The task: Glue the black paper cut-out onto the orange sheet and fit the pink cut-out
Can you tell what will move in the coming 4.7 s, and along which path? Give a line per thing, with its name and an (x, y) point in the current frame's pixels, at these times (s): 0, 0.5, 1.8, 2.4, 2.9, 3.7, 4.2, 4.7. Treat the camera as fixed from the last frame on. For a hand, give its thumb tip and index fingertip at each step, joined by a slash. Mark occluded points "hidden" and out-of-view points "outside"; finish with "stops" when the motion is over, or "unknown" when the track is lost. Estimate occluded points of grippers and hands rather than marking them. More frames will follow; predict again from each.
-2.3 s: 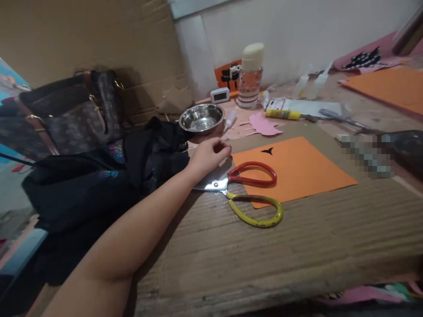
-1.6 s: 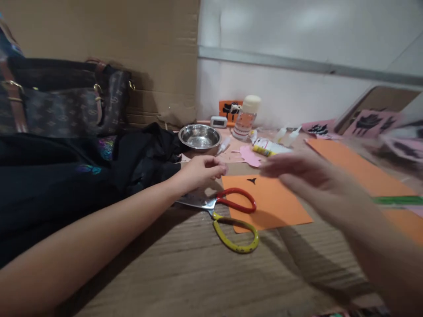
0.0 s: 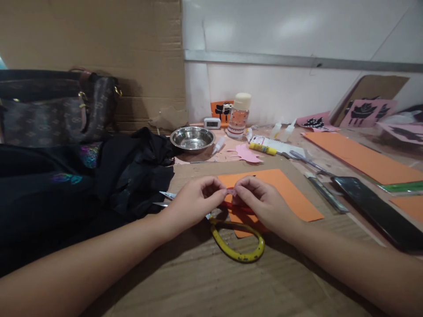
scissors with red and yellow handles: (218, 218) (219, 218) (307, 180) (301, 179) stops
yellow glue stick: (264, 149) (264, 149) (264, 149) (260, 145) (288, 186) (281, 186) (243, 200) (236, 198)
yellow glue stick cap: (253, 146) (253, 146) (253, 146) (254, 144) (284, 165) (278, 168) (231, 179) (229, 177)
tiny pink paper cut-out: (231, 191) (226, 187) (232, 196) (229, 191) (234, 213) (234, 211) (211, 194) (213, 193)
left hand: (229, 192)/(227, 198) (229, 186)/(225, 193) (236, 195)/(229, 203) (234, 189)/(227, 198) (234, 214)/(232, 220) (232, 211)/(231, 217) (210, 194)/(209, 199) (210, 194)/(209, 199)
right hand: (234, 187)/(235, 195) (231, 206)/(223, 200) (300, 174)/(294, 171) (253, 148)/(255, 144) (281, 172)/(275, 179) (273, 177)/(266, 183) (229, 173)/(225, 193) (227, 184)/(227, 194)

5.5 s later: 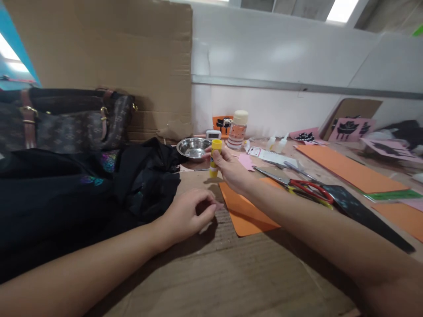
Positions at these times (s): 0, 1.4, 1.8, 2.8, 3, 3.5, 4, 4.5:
yellow glue stick: (215, 160) (237, 180) (239, 187) (225, 198) (219, 202) (219, 199) (216, 203) (215, 204)
yellow glue stick cap: (217, 144) (182, 185) stops
tiny pink paper cut-out: (217, 206) (213, 194) (218, 200) (210, 208) (208, 210) (208, 210) hidden hidden
left hand: (216, 205)/(214, 210) (213, 194)/(210, 204) (216, 202)/(214, 210) (220, 208)/(213, 187) (212, 194)/(206, 192) (219, 208)/(211, 197) (226, 212)/(214, 202) (223, 210)/(213, 200)
right hand: (214, 149)/(209, 153) (223, 189)/(228, 186) (220, 199)/(232, 198) (217, 210)/(216, 199) (216, 217)/(214, 194) (224, 204)/(217, 192) (219, 213)/(215, 204) (220, 215)/(211, 199)

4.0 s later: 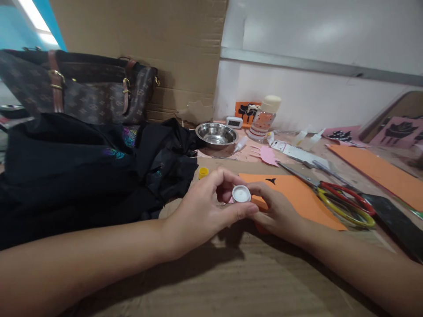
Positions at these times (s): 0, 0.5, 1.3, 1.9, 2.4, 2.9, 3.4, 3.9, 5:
yellow glue stick: (242, 195) (242, 197) (240, 193) (248, 193) (237, 193) (238, 193) (237, 192) (244, 207) (239, 203)
left hand: (257, 208)/(242, 194) (254, 205)/(242, 192) (253, 202)/(237, 190) (254, 203)/(234, 189) (255, 202)/(236, 189) (256, 202)/(236, 189) (253, 200)/(237, 189) (266, 222)/(243, 204) (261, 218)/(240, 199)
right hand: (240, 206)/(237, 196) (242, 209)/(234, 190) (241, 205)/(238, 191) (244, 203)/(239, 185) (244, 204)/(237, 184) (247, 202)/(236, 183) (248, 200)/(237, 187) (247, 206)/(247, 199) (245, 204)/(244, 193)

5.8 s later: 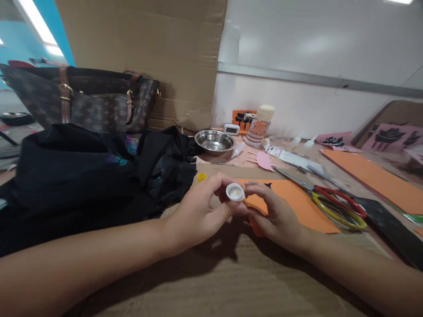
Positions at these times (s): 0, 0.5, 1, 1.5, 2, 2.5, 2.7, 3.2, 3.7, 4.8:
left hand: (242, 205)/(241, 194) (242, 199)/(236, 191) (240, 197)/(233, 191) (240, 196)/(234, 191) (239, 196)/(233, 191) (241, 199)/(235, 192) (242, 202)/(236, 194) (240, 200)/(237, 193) (240, 198)/(234, 192) (241, 202)/(236, 194)
right hand: (245, 206)/(242, 194) (242, 205)/(241, 189) (244, 203)/(243, 194) (243, 205)/(240, 191) (241, 204)/(240, 191) (237, 206)/(238, 191) (236, 207)/(239, 191) (240, 207)/(237, 193) (241, 205)/(238, 193) (238, 208)/(236, 190)

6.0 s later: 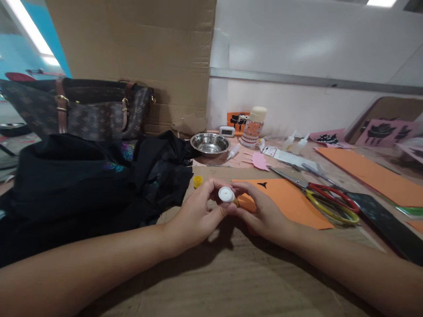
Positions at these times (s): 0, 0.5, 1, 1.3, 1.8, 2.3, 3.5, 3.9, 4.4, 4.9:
yellow glue stick: (229, 197) (228, 196) (228, 195) (229, 196) (230, 196) (229, 193) (254, 189) (243, 195) (241, 193) (239, 194)
left hand: (234, 202)/(231, 194) (234, 200)/(229, 193) (233, 199)/(228, 192) (234, 202)/(230, 194) (235, 201)/(231, 194) (232, 198)/(229, 192) (227, 247)/(226, 213) (230, 250)/(226, 215) (229, 251)/(225, 217) (229, 251)/(223, 220)
right hand: (233, 207)/(229, 188) (234, 206)/(229, 188) (234, 206)/(228, 187) (233, 207)/(228, 188) (235, 207)/(228, 189) (233, 207)/(227, 188) (248, 166)/(254, 181) (244, 172)/(239, 192) (232, 188)/(237, 190) (229, 188)/(234, 192)

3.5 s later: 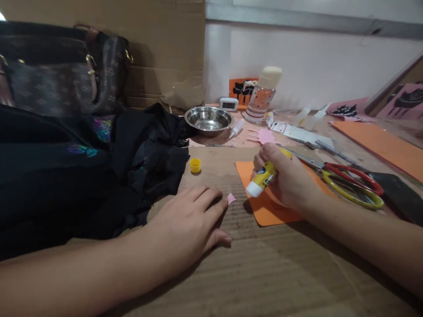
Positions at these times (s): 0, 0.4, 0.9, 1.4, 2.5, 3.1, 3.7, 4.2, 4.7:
yellow glue stick: (266, 174) (252, 182) (251, 179) (247, 181) (244, 181) (255, 168) (243, 165) (246, 169) (250, 170)
right hand: (260, 145)/(266, 164) (255, 153)/(246, 178) (238, 174)/(244, 176) (234, 174)/(241, 178) (233, 166)/(243, 178) (252, 144)/(254, 161) (246, 165)/(243, 160) (244, 169)/(238, 175) (241, 176)/(243, 172)

